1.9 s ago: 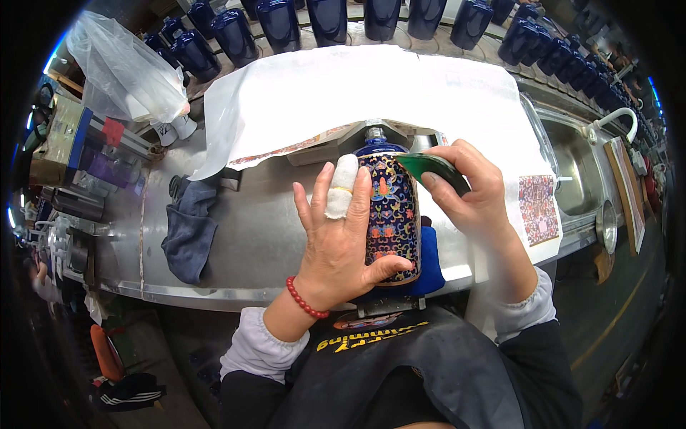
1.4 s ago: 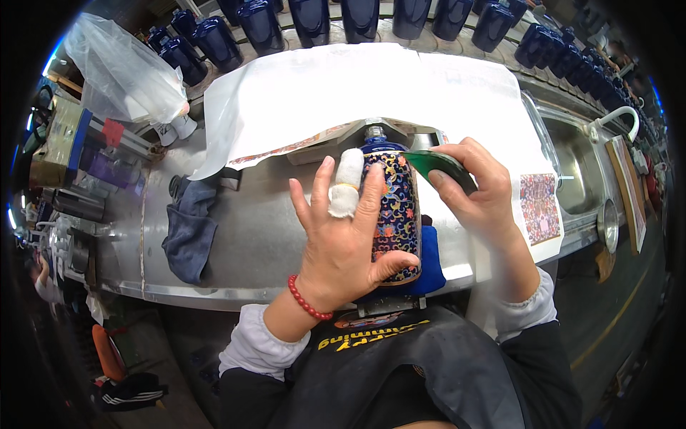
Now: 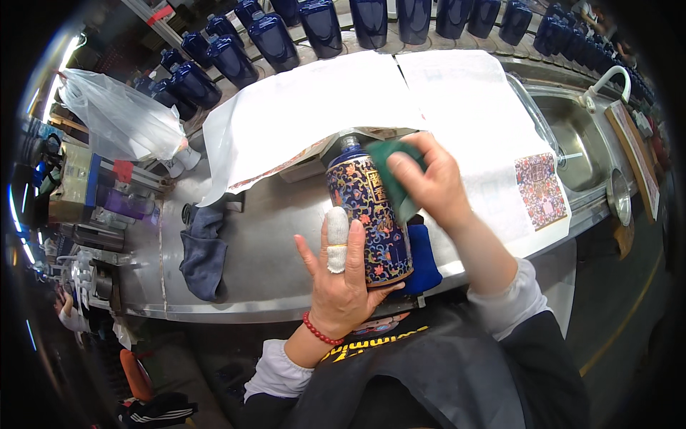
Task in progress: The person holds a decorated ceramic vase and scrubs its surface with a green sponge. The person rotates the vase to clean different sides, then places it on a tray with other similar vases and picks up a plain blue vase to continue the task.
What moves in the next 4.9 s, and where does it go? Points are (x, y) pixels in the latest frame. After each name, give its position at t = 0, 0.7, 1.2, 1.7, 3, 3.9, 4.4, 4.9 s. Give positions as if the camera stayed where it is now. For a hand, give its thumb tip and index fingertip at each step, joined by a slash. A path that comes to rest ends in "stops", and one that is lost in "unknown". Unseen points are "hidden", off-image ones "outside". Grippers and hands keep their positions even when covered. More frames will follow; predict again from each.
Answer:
green scraper pad: (394, 172) (418, 175) (423, 200) (416, 223) (409, 274) (430, 262) stops
left hand: (402, 284)/(355, 223) (403, 259)/(361, 161) (393, 279)/(353, 211) (382, 274)/(391, 228) (394, 271)/(359, 210) (385, 284)/(377, 250) (383, 280)/(373, 243) (389, 290)/(361, 247)
right hand: (392, 158)/(395, 148) (418, 156)/(416, 148) (418, 184)/(421, 174) (414, 205)/(411, 197) (422, 294)/(414, 287) (432, 255)/(426, 241) stops

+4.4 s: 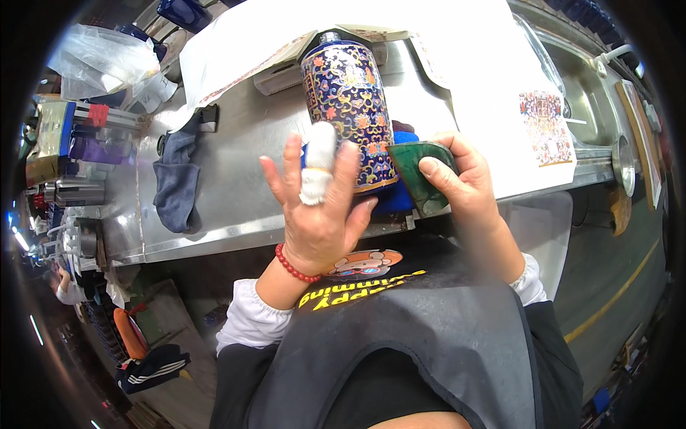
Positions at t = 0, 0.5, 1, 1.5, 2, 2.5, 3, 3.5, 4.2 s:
left hand: (365, 195)/(353, 144) (373, 206)/(339, 152) (361, 207)/(361, 172) (350, 188)/(330, 151) (354, 190)/(335, 152) (378, 225)/(360, 176) (372, 244)/(349, 178) (376, 203)/(321, 104) (393, 172)/(317, 68)
right hand: (422, 162)/(416, 149) (418, 165)/(412, 151) (418, 167)/(412, 153) (409, 203)/(376, 187) (405, 203)/(384, 193) (419, 189)/(388, 164) (420, 189)/(388, 167) (414, 165)/(387, 121) (404, 150)/(380, 104)

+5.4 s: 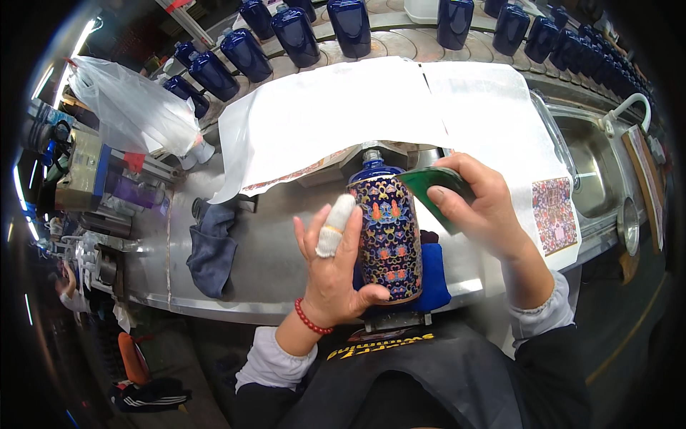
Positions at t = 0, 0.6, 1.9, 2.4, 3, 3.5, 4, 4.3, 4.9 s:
green scraper pad: (434, 193) (403, 181) (404, 183) (403, 239) (427, 260) (433, 216) (420, 260) (408, 261) (408, 257)
left hand: (396, 297)/(356, 212) (407, 266)/(366, 183) (406, 298)/(360, 238) (405, 297)/(350, 234) (403, 294)/(349, 234) (398, 292)/(374, 253) (404, 303)/(392, 265) (400, 306)/(378, 261) (399, 313)/(382, 265)
right hand: (431, 199)/(428, 180) (422, 190)/(411, 170) (409, 220)/(409, 210) (411, 265)/(402, 253) (427, 281)/(416, 273) (426, 234)/(425, 217) (434, 263)/(422, 252) (423, 270)/(405, 266) (420, 264)/(403, 260)

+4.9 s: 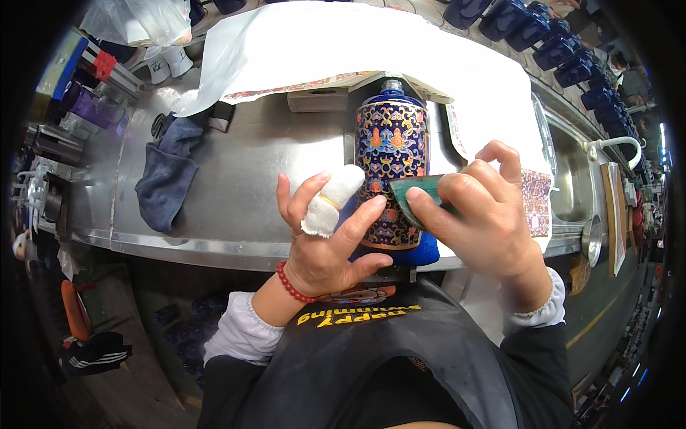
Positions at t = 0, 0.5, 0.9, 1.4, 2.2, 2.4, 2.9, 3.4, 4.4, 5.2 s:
green scraper pad: (420, 198) (421, 199) (422, 198) (435, 203) (427, 209) (427, 209) (427, 210) (427, 211) (432, 214) (426, 213)
left hand: (395, 264)/(381, 205) (397, 259)/(380, 197) (395, 254)/(378, 196) (372, 186)/(367, 176) (374, 183)/(368, 171) (374, 184)/(367, 172) (372, 183)/(366, 173) (373, 182)/(366, 173) (378, 184)/(367, 172) (373, 183)/(362, 171)
right hand: (430, 210)/(417, 200) (432, 212)/(419, 201) (434, 211)/(421, 201) (440, 193)/(432, 157) (431, 197)/(419, 165) (431, 199)/(421, 167) unknown

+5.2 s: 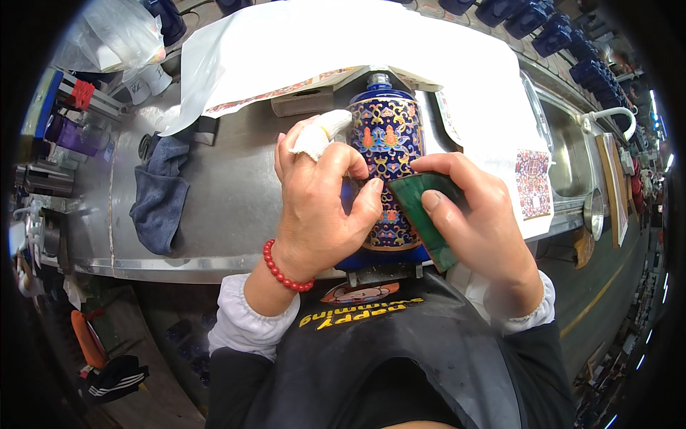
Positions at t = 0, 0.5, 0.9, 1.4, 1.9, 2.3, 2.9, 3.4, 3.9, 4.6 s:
green scraper pad: (427, 210) (443, 198) (441, 193) (414, 180) (447, 181) (445, 185) (439, 176) (412, 117) (396, 128) (453, 148)
left hand: (369, 184)/(356, 173) (375, 182)/(350, 153) (376, 185)/(343, 139) (381, 185)/(346, 137) (406, 261)/(375, 182) (394, 255)/(382, 190) (375, 249)/(376, 200) (396, 244)/(345, 164) (394, 242)/(347, 165) (412, 262)/(386, 143)
right hand: (432, 198)/(418, 167) (448, 187)/(438, 151) (442, 193)/(437, 157) (416, 190)/(399, 170) (444, 175)/(442, 161) (441, 175)/(441, 163) (435, 177)/(431, 159) (403, 127)/(397, 111) (403, 158)/(405, 144) (450, 148)/(450, 136)

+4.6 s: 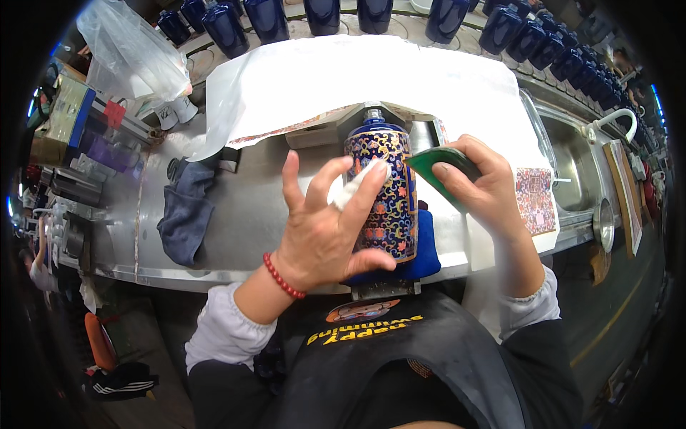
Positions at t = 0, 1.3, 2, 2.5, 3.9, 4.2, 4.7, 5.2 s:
green scraper pad: (443, 172) (402, 210) (416, 216) (416, 254) (428, 235) stops
left hand: (402, 274)/(377, 170) (393, 260)/(358, 198) (394, 260)/(346, 193) (391, 258)/(348, 191) (396, 280)/(355, 167) (393, 262)/(352, 146) (391, 223)/(355, 146) (396, 221)/(355, 142)
right hand: (439, 172)/(440, 161) (406, 216)/(400, 196) (427, 238)/(419, 222) (419, 267)/(417, 252) (429, 226)/(429, 219) stops

